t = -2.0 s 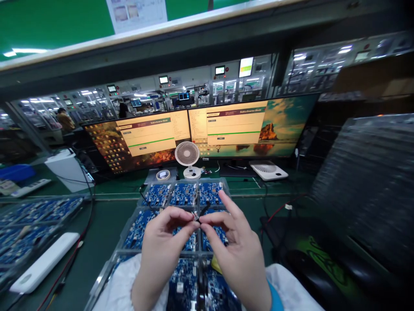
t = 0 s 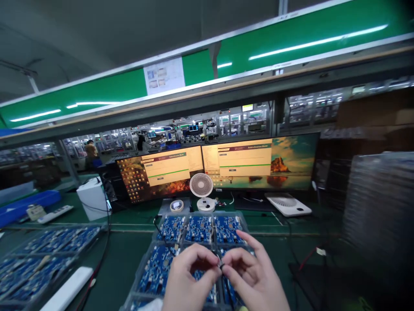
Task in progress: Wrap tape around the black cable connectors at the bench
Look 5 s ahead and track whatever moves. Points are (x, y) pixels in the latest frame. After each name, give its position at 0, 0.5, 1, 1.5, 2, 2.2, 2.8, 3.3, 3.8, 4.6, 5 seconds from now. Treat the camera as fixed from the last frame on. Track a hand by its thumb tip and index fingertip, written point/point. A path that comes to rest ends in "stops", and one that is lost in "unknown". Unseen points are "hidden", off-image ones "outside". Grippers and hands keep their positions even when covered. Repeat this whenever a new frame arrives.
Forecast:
left hand: (217, 266)/(218, 265) (217, 266)/(220, 259) (222, 266)/(214, 259) (226, 268)/(216, 254) (224, 267)/(212, 264) (223, 266)/(212, 263) (220, 262)/(217, 247) (222, 260)/(224, 260) (221, 261)/(224, 272) (223, 265)/(224, 280) (225, 267)/(225, 281)
right hand: (226, 257)/(238, 233) (224, 258)/(236, 235) (225, 259)/(239, 245) (225, 264)/(240, 251) (227, 261)/(245, 262) (228, 260)/(245, 264) (227, 259)/(244, 263) (230, 255)/(248, 262) (226, 258)/(235, 239) (229, 259)/(249, 265) (228, 260)/(247, 264)

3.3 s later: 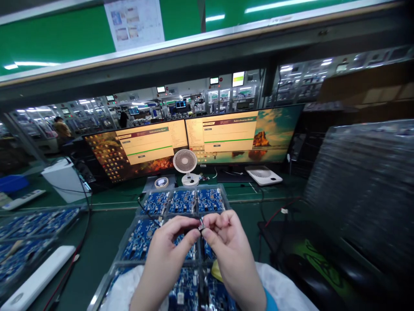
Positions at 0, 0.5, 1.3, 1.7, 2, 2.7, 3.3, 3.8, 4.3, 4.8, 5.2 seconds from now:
left hand: (197, 228)/(200, 228) (196, 229)/(198, 238) (197, 232)/(198, 245) (199, 234)/(198, 245) (200, 233)/(200, 243) (201, 231)/(201, 237) (202, 229)/(201, 231) (196, 230)/(195, 234) stops
right hand: (204, 224)/(221, 228) (200, 226)/(211, 209) (202, 227)/(222, 230) (202, 228)/(220, 230) (203, 227)/(219, 231) (206, 228)/(223, 232) (206, 226)/(219, 235) (205, 232)/(210, 245) (203, 236)/(205, 246) (201, 236)/(207, 244) (203, 234)/(205, 237)

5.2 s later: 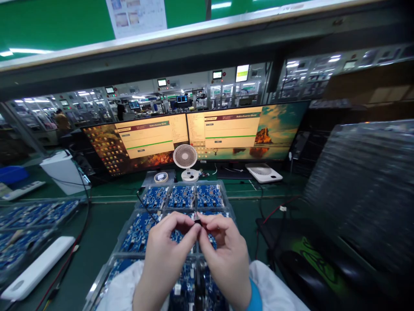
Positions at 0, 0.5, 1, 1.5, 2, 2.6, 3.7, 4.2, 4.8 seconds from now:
left hand: (194, 225)/(195, 229) (200, 228)/(196, 230) (199, 227)/(197, 216) (195, 216)/(195, 208) (192, 215)/(189, 207) (200, 220)/(198, 210) (197, 225)/(200, 221) (197, 225)/(196, 221) (198, 226)/(197, 216)
right hand: (202, 229)/(204, 233) (204, 231)/(204, 219) (202, 222)/(211, 215) (198, 224)/(202, 220) (202, 225)/(204, 211) (207, 216)/(204, 224) (201, 220)/(202, 225) (200, 224)/(200, 229) (201, 223)/(199, 228)

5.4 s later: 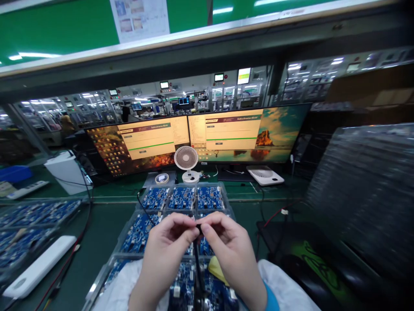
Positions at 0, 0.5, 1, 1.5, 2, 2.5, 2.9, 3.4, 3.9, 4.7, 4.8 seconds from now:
left hand: (197, 227)/(196, 225) (193, 223)/(201, 216) (196, 225)/(193, 215) (194, 228)/(188, 229) (194, 230)/(179, 241) (187, 222)/(178, 238) (193, 224)/(182, 241) (196, 229)/(179, 253) (194, 233)/(185, 258) (190, 231)/(174, 255) (188, 230)/(171, 254)
right hand: (202, 222)/(198, 228) (204, 216)/(204, 223) (198, 222)/(202, 228) (197, 222)/(202, 229) (196, 225)/(200, 229) (196, 226)/(200, 206) (199, 226)/(209, 202) (200, 226)/(207, 212) (200, 231)/(205, 212) (197, 235)/(201, 205) (197, 237)/(201, 204)

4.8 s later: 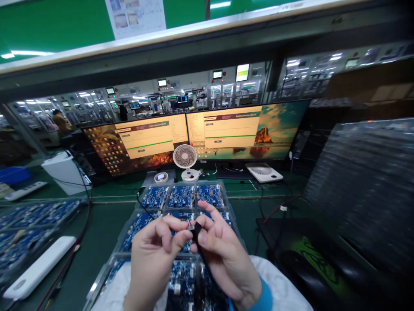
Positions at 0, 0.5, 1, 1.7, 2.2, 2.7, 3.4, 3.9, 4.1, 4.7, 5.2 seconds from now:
black cable with taped connector: (196, 231) (192, 222) (197, 226) (197, 226) (203, 223) (201, 225) (201, 227) (206, 225) (204, 224) (193, 225) (194, 224)
left hand: (187, 229)/(170, 253) (183, 223)/(169, 246) (190, 226)/(179, 246) (191, 225)/(183, 241) (192, 217)/(187, 207) (196, 221)/(183, 204) (195, 224)/(177, 218) (188, 222)/(175, 213) (191, 219)/(182, 209) (190, 219)/(178, 215) (190, 218)/(180, 216)
right hand: (195, 236)/(200, 203) (204, 228)/(213, 225) (202, 225)/(210, 213) (199, 225)/(207, 211) (204, 220)/(218, 209) (201, 223)/(217, 212) (201, 224)/(221, 218) (208, 218)/(225, 217) (205, 218)/(222, 220) (194, 230)/(203, 226) (189, 230)/(191, 220)

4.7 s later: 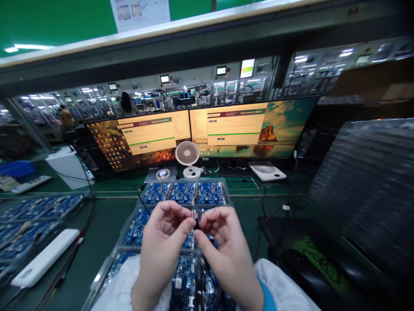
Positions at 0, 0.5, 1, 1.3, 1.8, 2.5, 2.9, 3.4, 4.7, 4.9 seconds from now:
left hand: (193, 216)/(182, 211) (194, 215)/(183, 212) (198, 212)/(191, 204) (199, 211)/(191, 209) (202, 219)/(186, 209) (195, 217)/(187, 208) (197, 222)/(195, 199) (198, 228)/(204, 203) (189, 217)/(178, 199) (186, 214)/(175, 197)
right hand: (197, 227)/(207, 223) (193, 226)/(194, 216) (204, 219)/(208, 225) (202, 220)/(207, 231) (201, 224)/(208, 236) (203, 221)/(201, 225) (209, 218)/(202, 218) (210, 218)/(206, 224) (190, 239)/(197, 260) (190, 248)/(190, 261)

